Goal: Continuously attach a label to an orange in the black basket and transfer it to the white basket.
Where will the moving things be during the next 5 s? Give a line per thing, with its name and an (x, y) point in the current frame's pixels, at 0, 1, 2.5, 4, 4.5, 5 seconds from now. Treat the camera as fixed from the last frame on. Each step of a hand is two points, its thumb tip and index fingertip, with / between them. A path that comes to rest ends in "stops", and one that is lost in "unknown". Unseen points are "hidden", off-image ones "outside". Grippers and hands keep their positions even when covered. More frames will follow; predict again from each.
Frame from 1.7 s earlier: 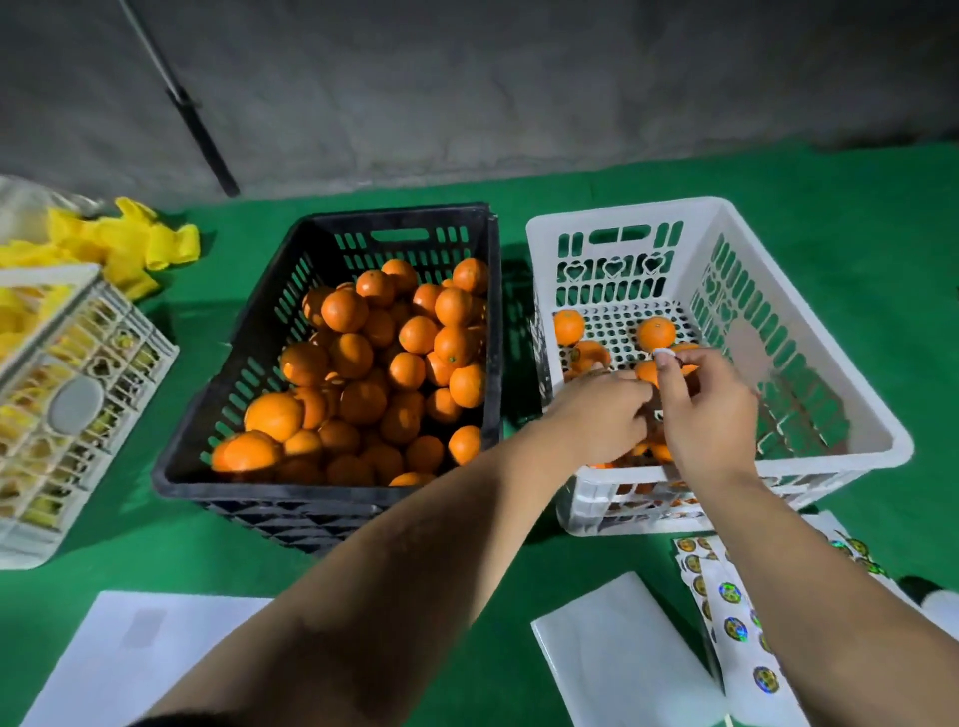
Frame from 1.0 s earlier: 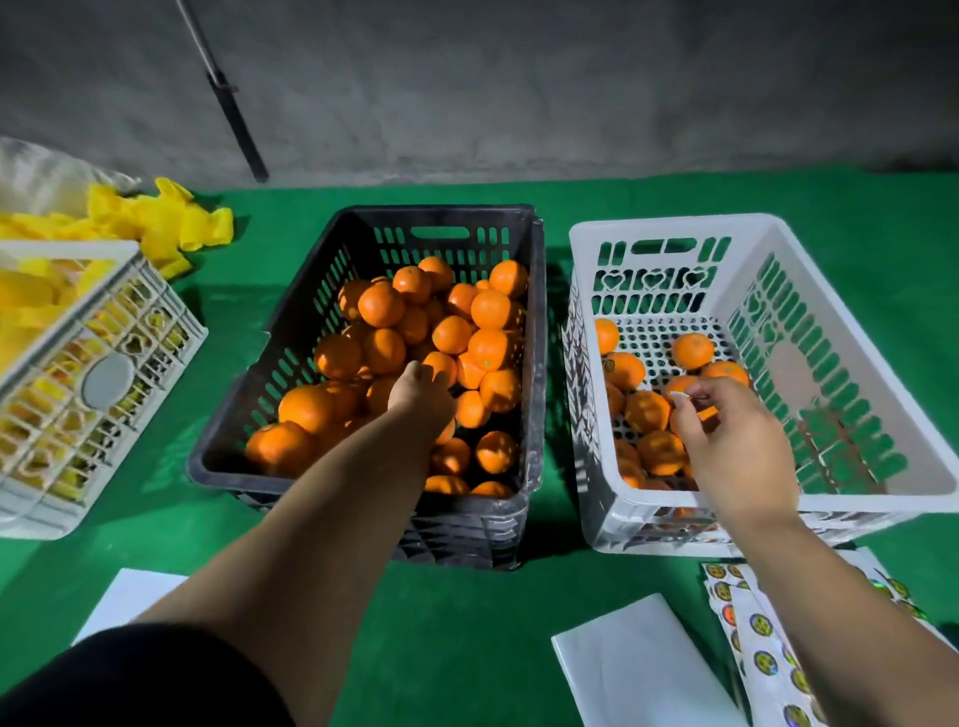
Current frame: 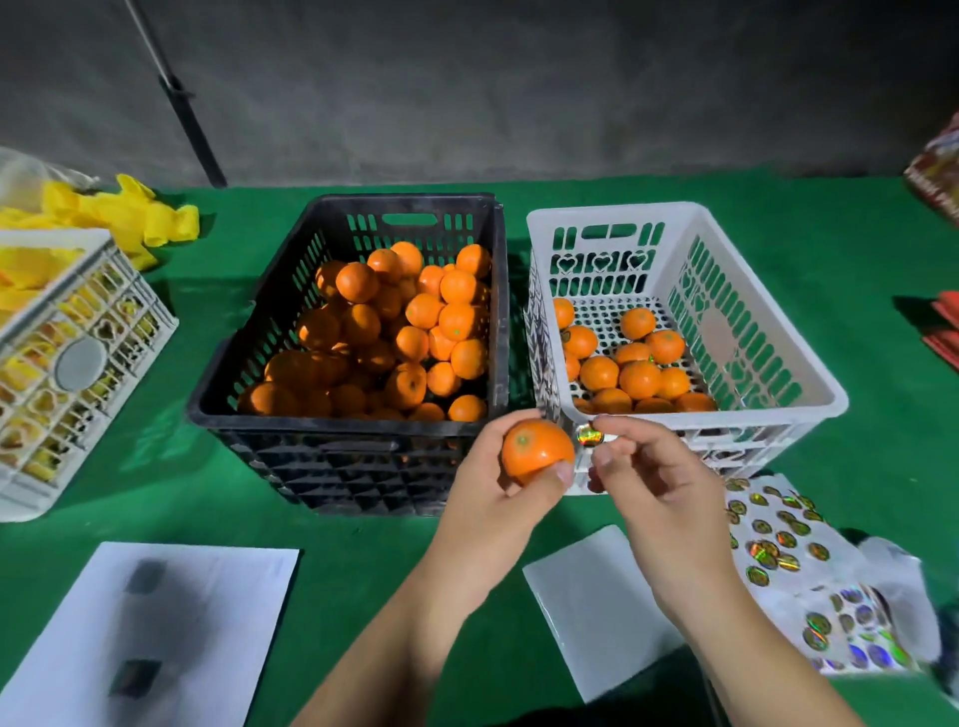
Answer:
orange: (536, 451) (545, 470) (473, 482) hidden hidden hidden
orange: hidden hidden hidden hidden (443, 312) (487, 397)
round holographic sticker: (589, 436) (568, 466) (471, 462) hidden hidden hidden
left hand: (573, 473)/(553, 417) (584, 480)/(573, 416) (472, 442)/(499, 443) unknown
right hand: (597, 450)/(594, 432) (578, 473)/(576, 464) (801, 405)/(788, 389) (585, 358)/(589, 359) (588, 369)/(584, 361) (595, 367)/(591, 354)

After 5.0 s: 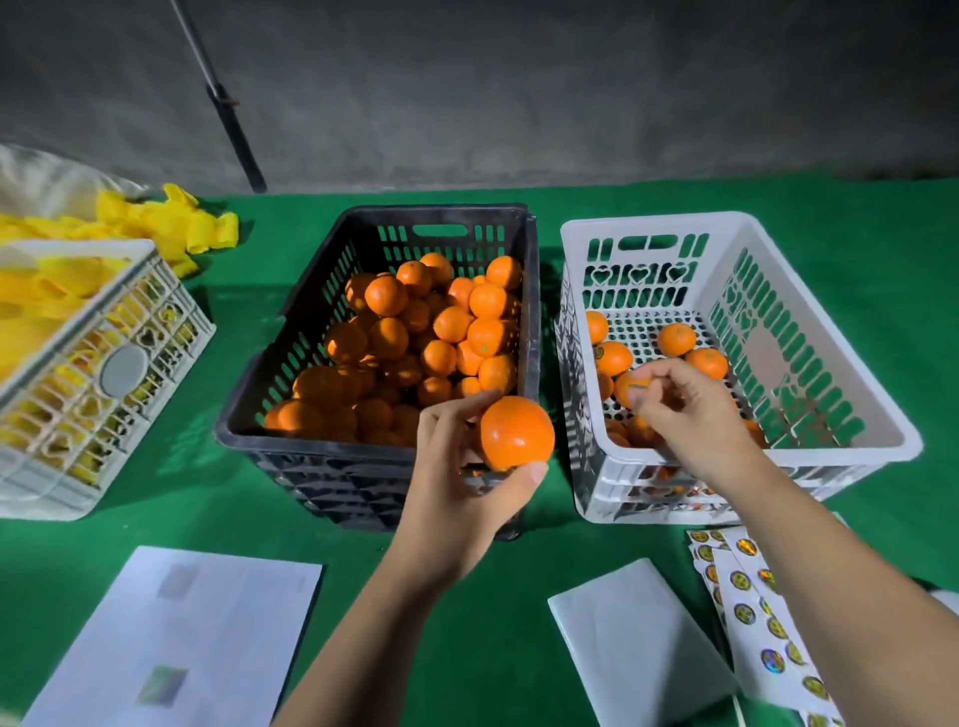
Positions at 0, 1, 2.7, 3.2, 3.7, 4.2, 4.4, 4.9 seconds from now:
orange: (515, 433) (567, 493) (635, 382) (616, 384) (616, 390) (617, 392) (619, 392) hidden
orange: hidden hidden hidden hidden hidden hidden (495, 344) (579, 544)
left hand: (538, 472)/(497, 399) (599, 542)/(563, 445) (502, 418)/(500, 399) (505, 418)/(500, 426) unknown
right hand: (632, 395)/(628, 383) (613, 475)/(612, 454) (597, 389)/(621, 367) (605, 376)/(629, 372) (611, 383)/(630, 378) (620, 385)/(635, 374) (628, 387)/(637, 376) (640, 432)/(639, 408)

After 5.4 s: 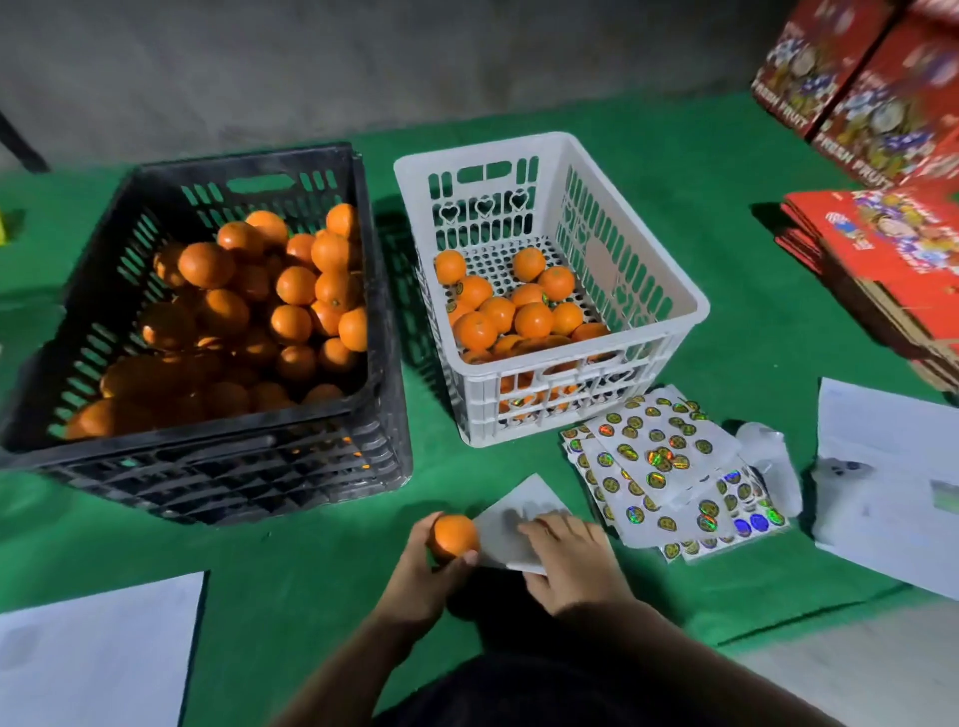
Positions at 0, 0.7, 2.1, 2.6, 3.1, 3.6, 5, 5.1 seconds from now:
orange: (454, 537) (450, 523) (449, 519) (455, 511) (419, 495) (409, 475) hidden hidden
round holographic sticker: hidden hidden (490, 490) (476, 496) (434, 489) hidden hidden hidden
round holographic sticker: hidden hidden hidden (494, 487) hidden hidden hidden (448, 305)
round holographic sticker: hidden hidden hidden (512, 477) (552, 432) (516, 312) (465, 273) (458, 277)
left hand: (476, 563)/(454, 523) (471, 536)/(445, 505) (441, 489)/(460, 485) (463, 491)/(467, 471) (433, 487)/(426, 460) (433, 461)/(427, 440) (341, 344)/(349, 322) (334, 399)/(342, 382)
right hand: (531, 578)/(524, 528) (658, 474)/(659, 443) (504, 484)/(508, 487) (491, 501)/(490, 462) (526, 450)/(529, 413) (502, 324)/(504, 289) (450, 306)/(451, 256) (449, 308)/(446, 260)

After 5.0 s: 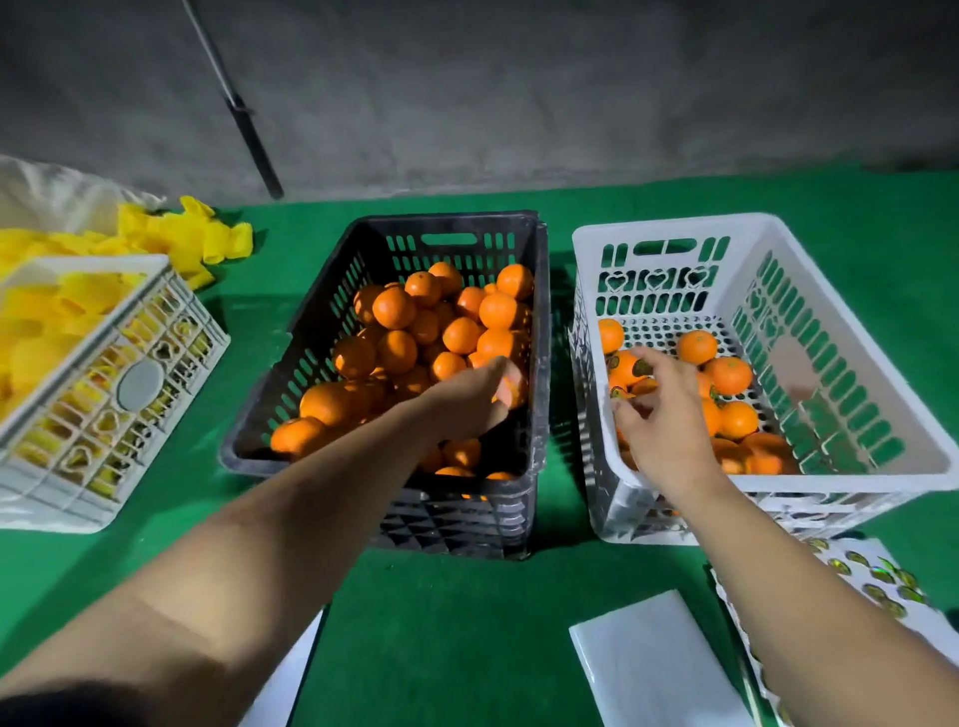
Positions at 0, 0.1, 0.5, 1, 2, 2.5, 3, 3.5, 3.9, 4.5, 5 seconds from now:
orange: hidden hidden hidden (563, 484) (573, 539) (567, 522) (500, 481) (545, 482) (662, 402) hidden hidden
round holographic sticker: hidden (616, 396) (630, 385) (631, 498) (608, 567) (554, 522) (505, 482) hidden hidden hidden hidden
round holographic sticker: hidden hidden hidden hidden hidden hidden (637, 523) (628, 484) hidden hidden hidden
round holographic sticker: (643, 367) (633, 369) (652, 363) (641, 439) (626, 487) (638, 512) (675, 449) (665, 414) (716, 374) (733, 374) hidden
left hand: (499, 411)/(510, 389) (479, 460)/(487, 440) (457, 465)/(467, 446) (592, 524)/(556, 437) (598, 557)/(580, 484) (595, 554)/(571, 478) (501, 457)/(508, 434) (558, 468)/(551, 433) (700, 412)/(671, 365) (679, 421)/(683, 403) (491, 445)/(474, 455)
right hand: (618, 398)/(631, 347) (616, 399)/(624, 350) (629, 387)/(646, 340) (630, 505)/(658, 406) (603, 572)/(620, 426) (595, 565)/(620, 431) (631, 537)/(681, 395) (629, 470)/(678, 365) (697, 392)/(718, 344) (717, 380)/(743, 349) (667, 403)/(689, 367)

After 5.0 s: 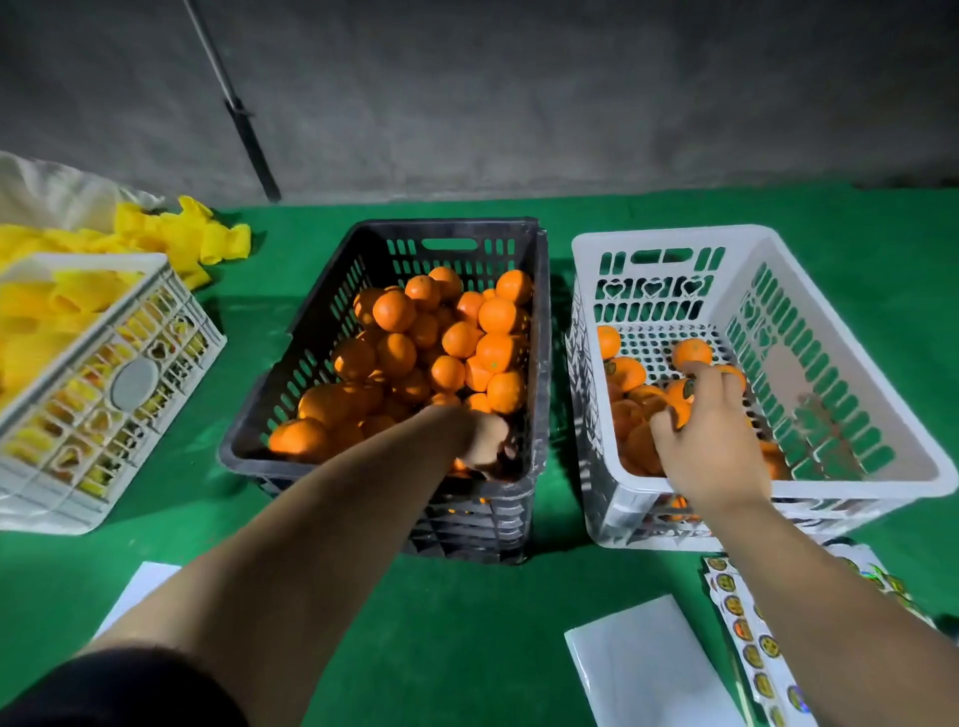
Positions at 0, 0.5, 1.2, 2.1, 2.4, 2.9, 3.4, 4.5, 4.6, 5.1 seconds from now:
orange: hidden hidden (580, 472) (570, 432) (643, 380) (576, 404) (620, 432) hidden hidden hidden
orange: (496, 352) (496, 352) (496, 352) (496, 352) (496, 352) (496, 352) (496, 352) (502, 349) (506, 344) (540, 384)
round holographic sticker: hidden hidden (610, 491) (599, 451) (611, 379) hidden hidden hidden hidden hidden
round holographic sticker: hidden hidden (645, 413) hidden hidden (595, 320) (648, 369) hidden hidden hidden
left hand: (490, 448)/(472, 458) (482, 456)/(486, 440) (611, 519)/(580, 425) (593, 458)/(552, 359) (644, 392)/(610, 286) (602, 383)/(600, 331) (606, 392)/(646, 391) (488, 365)/(506, 320) (503, 360)/(510, 321) (550, 412)/(523, 343)
right hand: (664, 408)/(686, 374) (671, 407)/(687, 366) (608, 489)/(660, 369) (570, 475)/(669, 265) (632, 379)/(683, 189) (613, 348)/(636, 264) (614, 380)/(634, 323) (665, 404)/(667, 375) (665, 403)/(669, 372) (649, 410)/(669, 369)

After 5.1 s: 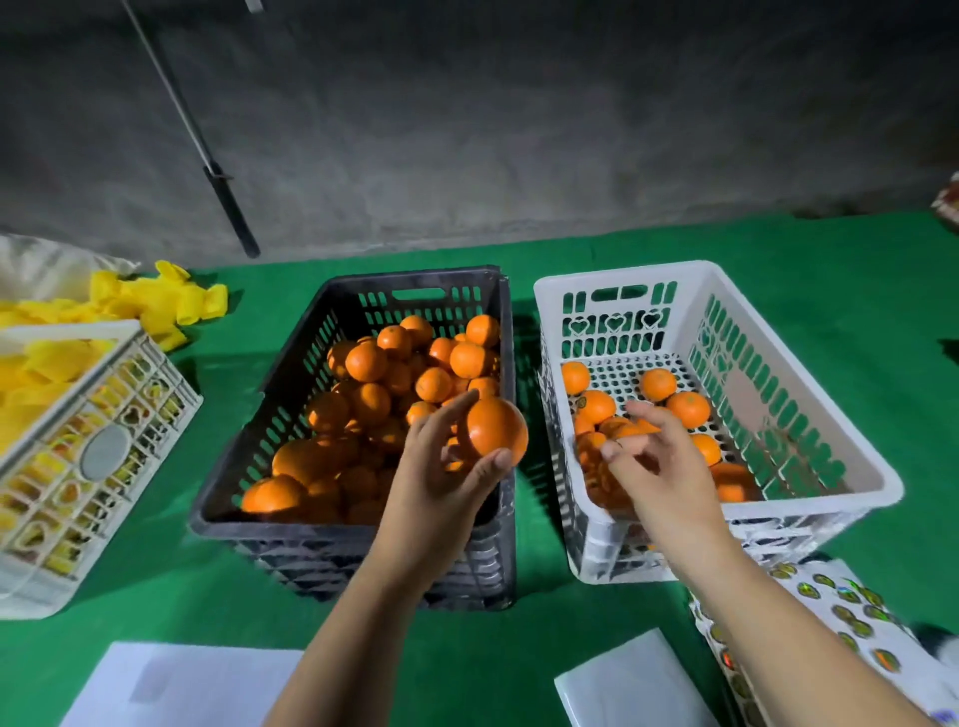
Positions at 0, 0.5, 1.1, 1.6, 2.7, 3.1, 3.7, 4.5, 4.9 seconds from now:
orange: (494, 430) (540, 502) (573, 518) (574, 517) (726, 423) stops
orange: (480, 433) (480, 433) (480, 433) (480, 433) (480, 433) (478, 409) (474, 373) (601, 662) (612, 688)
round holographic sticker: hidden (583, 520) (589, 524) (588, 542) hidden hidden hidden hidden hidden
left hand: (508, 455)/(479, 390) (566, 555)/(533, 453) (587, 581)/(565, 475) (589, 575)/(572, 483) (523, 500)/(510, 463) unknown
right hand: (607, 444)/(623, 404) (566, 520)/(577, 442) (588, 508)/(528, 477) (569, 504)/(543, 478) (566, 447)/(585, 410) (572, 450)/(584, 413) (581, 449)/(593, 425) (663, 658)/(660, 616) (790, 656)/(779, 626)

